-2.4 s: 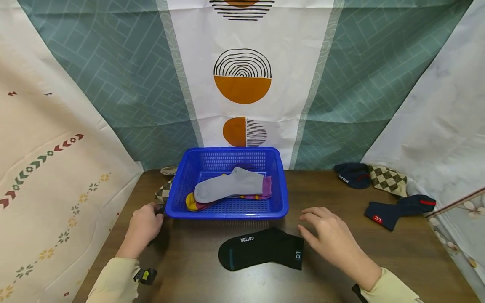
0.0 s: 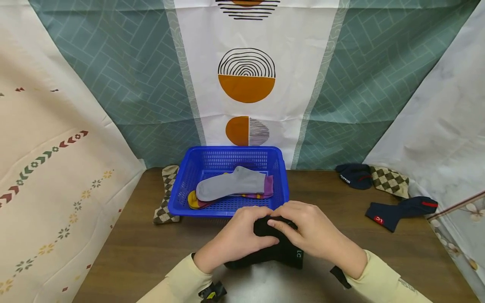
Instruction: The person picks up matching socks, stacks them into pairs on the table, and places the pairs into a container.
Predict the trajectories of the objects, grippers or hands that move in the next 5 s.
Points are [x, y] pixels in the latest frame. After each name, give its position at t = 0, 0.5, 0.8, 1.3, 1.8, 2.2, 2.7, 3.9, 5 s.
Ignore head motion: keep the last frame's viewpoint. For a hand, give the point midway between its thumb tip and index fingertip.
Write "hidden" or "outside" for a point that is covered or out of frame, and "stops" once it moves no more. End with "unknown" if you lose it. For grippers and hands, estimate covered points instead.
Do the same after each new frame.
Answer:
black COTTON sock: [267, 229] [268, 225] [268, 225] [269, 215] [266, 225] [263, 225] [266, 239] [265, 240] [264, 244]
left hand: [278, 232] [258, 233] [256, 232] [247, 224] [234, 223] [229, 222] [236, 236] [225, 251] [225, 249]
right hand: [269, 223] [276, 218] [278, 221] [292, 203] [292, 219] [294, 222] [296, 236] [295, 238] [293, 243]

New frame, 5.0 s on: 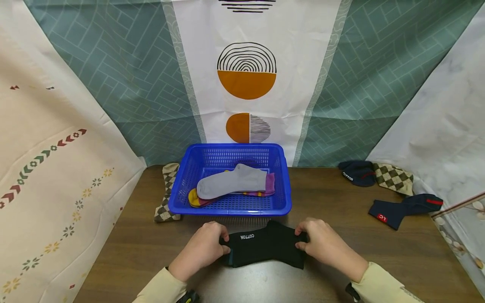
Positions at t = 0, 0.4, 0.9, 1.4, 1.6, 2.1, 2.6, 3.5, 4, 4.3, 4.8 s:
black COTTON sock: [265, 243] [264, 243] [264, 244] [263, 244] [263, 244] [265, 245] [269, 247] [270, 213] [254, 184] [245, 172] [236, 173]
left hand: [226, 248] [232, 251] [232, 253] [229, 249] [229, 252] [233, 252] [238, 243] [235, 216] [221, 193] [213, 180] [208, 179]
right hand: [294, 242] [288, 251] [289, 256] [289, 253] [289, 249] [293, 252] [299, 257] [311, 221] [289, 191] [275, 176] [259, 175]

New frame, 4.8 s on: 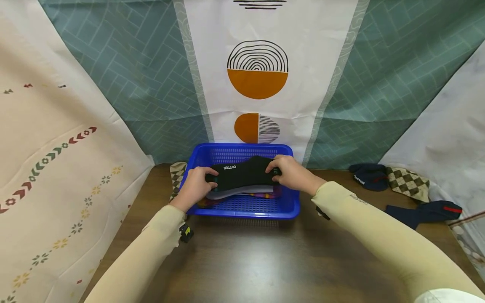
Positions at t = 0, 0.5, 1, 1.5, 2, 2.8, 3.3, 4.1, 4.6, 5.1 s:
navy sock with red marks: [422, 214] [422, 214] [422, 214] [422, 214] [422, 214] [422, 214] [422, 214] [421, 210] [368, 210] [325, 223]
left hand: [215, 179] [215, 184] [214, 179] [213, 185] [219, 182] [254, 228] [254, 237] [254, 238] [253, 239] [273, 233]
right hand: [267, 177] [267, 181] [266, 170] [273, 182] [268, 177] [298, 218] [337, 207] [388, 211] [363, 213] [320, 216]

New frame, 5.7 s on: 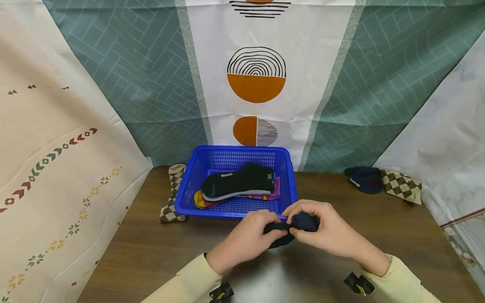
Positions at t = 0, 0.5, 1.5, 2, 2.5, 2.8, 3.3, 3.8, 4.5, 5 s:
navy sock with red marks: [289, 226] [282, 223] [286, 221] [288, 218] [288, 217] [283, 215] [283, 212] [283, 217] [278, 246] [273, 247]
left hand: [284, 231] [266, 217] [264, 228] [263, 222] [261, 217] [256, 210] [245, 202] [244, 212] [249, 244] [241, 247]
right hand: [288, 227] [294, 224] [301, 216] [304, 212] [308, 211] [308, 204] [316, 201] [309, 211] [301, 248] [295, 248]

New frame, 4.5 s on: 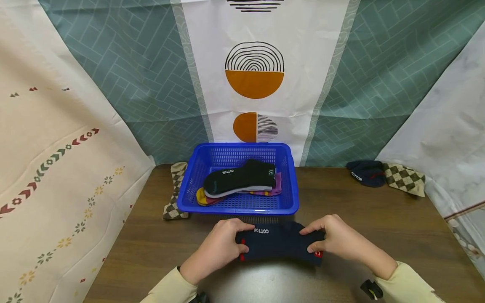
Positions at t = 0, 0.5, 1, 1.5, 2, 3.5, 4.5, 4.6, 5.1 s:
navy sock with red marks: [366, 173] [366, 173] [366, 173] [366, 173] [366, 173] [366, 168] [334, 185] [331, 184] [320, 178]
left hand: [250, 239] [243, 243] [240, 240] [243, 239] [241, 250] [240, 251] [240, 251] [240, 251] [256, 237]
right hand: [302, 242] [296, 243] [299, 240] [296, 241] [299, 250] [346, 170] [337, 193] [334, 191] [318, 188]

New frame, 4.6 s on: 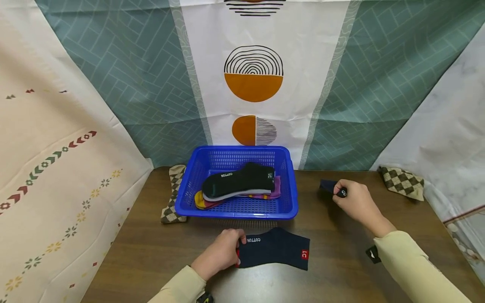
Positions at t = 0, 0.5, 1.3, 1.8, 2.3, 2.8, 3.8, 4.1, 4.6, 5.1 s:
navy sock with red marks: [274, 248] [278, 258] stops
navy sock with red marks: [330, 189] [318, 183] [264, 224] [268, 227] [268, 236] [273, 228] [275, 226] [274, 223] [272, 216] [272, 213]
left hand: [239, 256] [255, 241] [262, 208] [265, 213] [271, 219] [275, 227] [255, 222] [241, 218] stops
right hand: [333, 195] [317, 192] [273, 226] [270, 204] [272, 224] [280, 221] [297, 218] [298, 218] [298, 218] [301, 216]

